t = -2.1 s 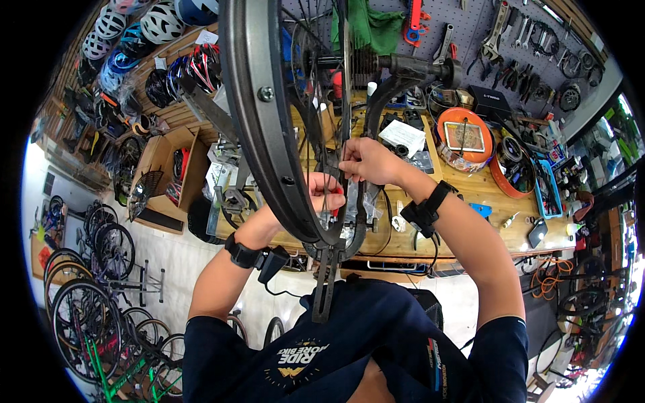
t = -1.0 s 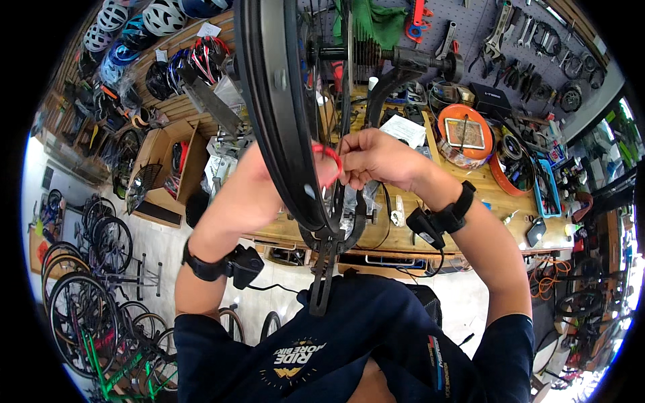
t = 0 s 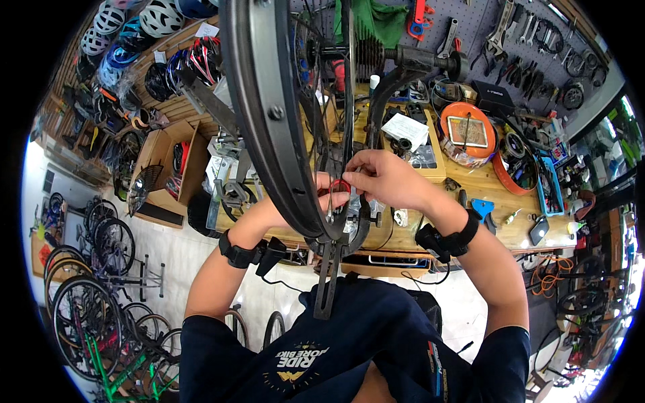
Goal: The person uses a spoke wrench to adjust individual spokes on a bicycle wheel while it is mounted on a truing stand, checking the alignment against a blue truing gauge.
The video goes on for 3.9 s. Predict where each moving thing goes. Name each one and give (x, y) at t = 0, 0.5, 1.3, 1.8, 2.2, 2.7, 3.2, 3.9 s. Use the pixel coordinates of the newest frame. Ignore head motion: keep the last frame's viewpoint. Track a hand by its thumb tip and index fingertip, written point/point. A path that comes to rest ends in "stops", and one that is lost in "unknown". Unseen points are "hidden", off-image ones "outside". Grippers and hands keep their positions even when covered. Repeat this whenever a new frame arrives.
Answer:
red spoke wrench: (339, 190) (327, 172) (279, 138) (318, 132) (336, 135) (335, 142) (332, 149) (330, 187)
black-rimmed spoked bicycle wheel: (290, 113) (292, 113) (292, 101) (303, 119) (307, 125) (306, 120) (306, 120) (299, 117)
left hand: (345, 200)/(345, 198) (337, 180)/(355, 159) (243, 110)/(311, 111) (279, 108)/(332, 108) (285, 117)/(345, 105) (291, 123)/(345, 113) (291, 123)/(347, 105) (325, 197)/(328, 186)
right hand: (347, 176)/(351, 176) (397, 185)/(395, 190) (442, 279)/(447, 275) (361, 228)/(357, 208) (370, 222)/(363, 210) (359, 241)/(359, 221) (365, 235)/(366, 219) (378, 225)/(381, 218)

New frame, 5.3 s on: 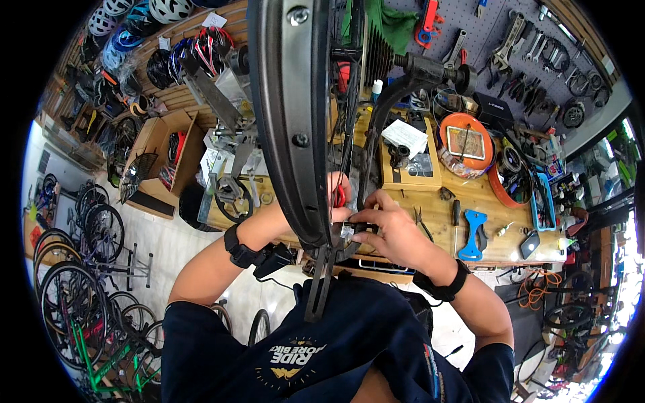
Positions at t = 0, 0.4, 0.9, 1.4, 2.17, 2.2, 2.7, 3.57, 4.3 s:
red spoke wrench: (338, 198) (338, 198) (337, 196) (336, 195) (336, 195) (336, 195) (336, 197) (331, 183) (334, 196)
black-rimmed spoked bicycle wheel: (305, 119) (292, 119) (284, 116) (280, 113) (288, 114) (288, 113) (282, 118) (302, 125) (288, 116)
left hand: (352, 217)/(344, 200) (352, 224)/(349, 203) (350, 223)/(345, 203) (351, 223)/(345, 207) (351, 223)/(345, 209) (352, 224)/(345, 209) (351, 216)/(349, 207) (346, 177)/(342, 194) (351, 201)/(328, 204)
right hand: (359, 239)/(355, 220) (372, 238)/(376, 224) (370, 222)/(376, 238) (369, 225)/(376, 238) (370, 218)/(375, 234) (371, 216)/(375, 236) (370, 226)/(376, 234) (384, 225)/(384, 235) (393, 216)/(395, 215)

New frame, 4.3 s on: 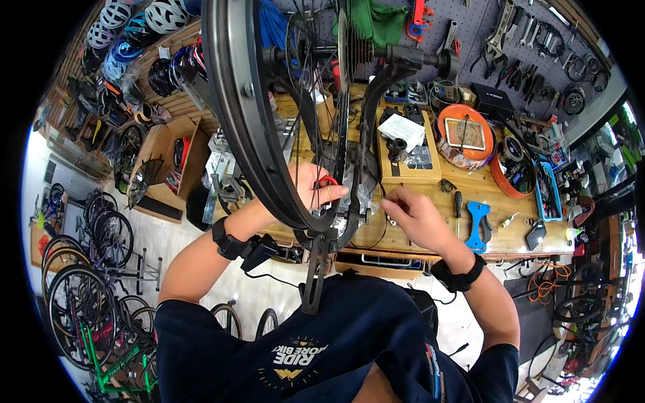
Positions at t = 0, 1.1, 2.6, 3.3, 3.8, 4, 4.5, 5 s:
black-rimmed spoked bicycle wheel: (278, 113) (273, 107) (282, 112) (284, 100) (287, 96) (291, 98) (291, 102) (284, 106)
left hand: (342, 192)/(320, 196) (326, 139)/(316, 124) (327, 173)/(325, 141) (341, 197)/(328, 204) (336, 202)/(340, 181) (318, 185)/(347, 178) (349, 192)/(329, 188) (348, 192)/(348, 178)
right hand: (385, 206)/(388, 205) (331, 189)/(329, 186) (324, 191)/(320, 188) (345, 196)/(345, 185) (327, 139)/(328, 130) (329, 140)/(330, 135) (333, 140)/(339, 142) (334, 141)/(339, 141)

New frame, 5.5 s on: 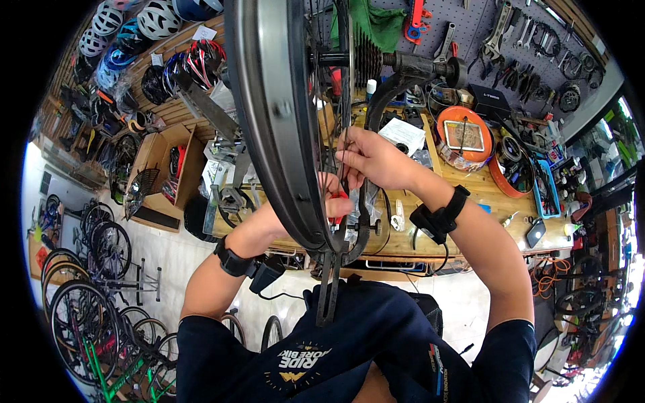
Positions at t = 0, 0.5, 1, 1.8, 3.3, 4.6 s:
red spoke wrench: (339, 208) (338, 198) (332, 206) (336, 199) (334, 206) (354, 183)
black-rimmed spoked bicycle wheel: (292, 121) (286, 121) (290, 116) (298, 121) (277, 113) (284, 115)
left hand: (356, 207)/(339, 207) (360, 199)/(331, 202) (317, 197)/(350, 197) (356, 205)/(358, 184) (329, 193)/(349, 199) (324, 143)/(335, 152)
right hand: (340, 153)/(342, 155) (341, 150)/(344, 150) (339, 154)/(342, 157) (341, 153)/(346, 153) (340, 155)/(341, 155) (360, 174)/(357, 172)

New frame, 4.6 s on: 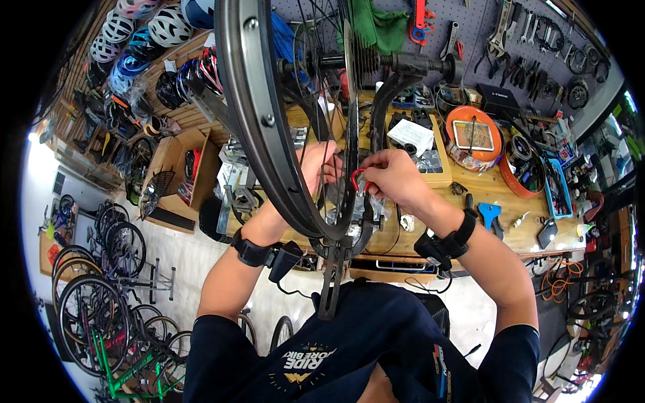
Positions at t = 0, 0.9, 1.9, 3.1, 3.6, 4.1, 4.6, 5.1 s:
red spoke wrench: (358, 180) (343, 197) (344, 193) (335, 198) stops
black-rimmed spoked bicycle wheel: (288, 117) (279, 121) (275, 116) (278, 117) (286, 119) (281, 117) (282, 114) (285, 113)
left hand: (326, 141)/(338, 151) (323, 146)/(337, 150) (331, 155)/(340, 154) (328, 168)/(343, 154) (327, 170)/(340, 157) (327, 168)/(343, 157) (330, 172)/(344, 156) (327, 165)/(346, 159)
right hand: (364, 172)/(361, 170) (337, 194)/(341, 193) (347, 189)/(337, 186) (339, 194)/(326, 202) (334, 204)/(326, 191) (330, 203)/(338, 192) (322, 204)/(326, 199) (329, 201)/(333, 211)

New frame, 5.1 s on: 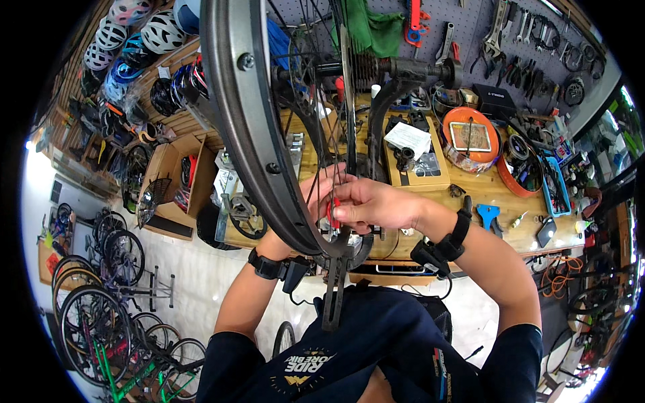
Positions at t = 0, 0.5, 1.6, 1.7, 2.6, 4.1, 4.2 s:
red spoke wrench: (334, 212) (326, 205) (332, 207) (335, 207) (368, 165) (346, 204) (346, 205)
right hand: (329, 213)/(333, 222) (318, 212)/(324, 201) (320, 212)/(328, 203) (318, 217)/(318, 206) (351, 168)/(365, 178) (339, 211)/(339, 215) (340, 212)/(337, 215)

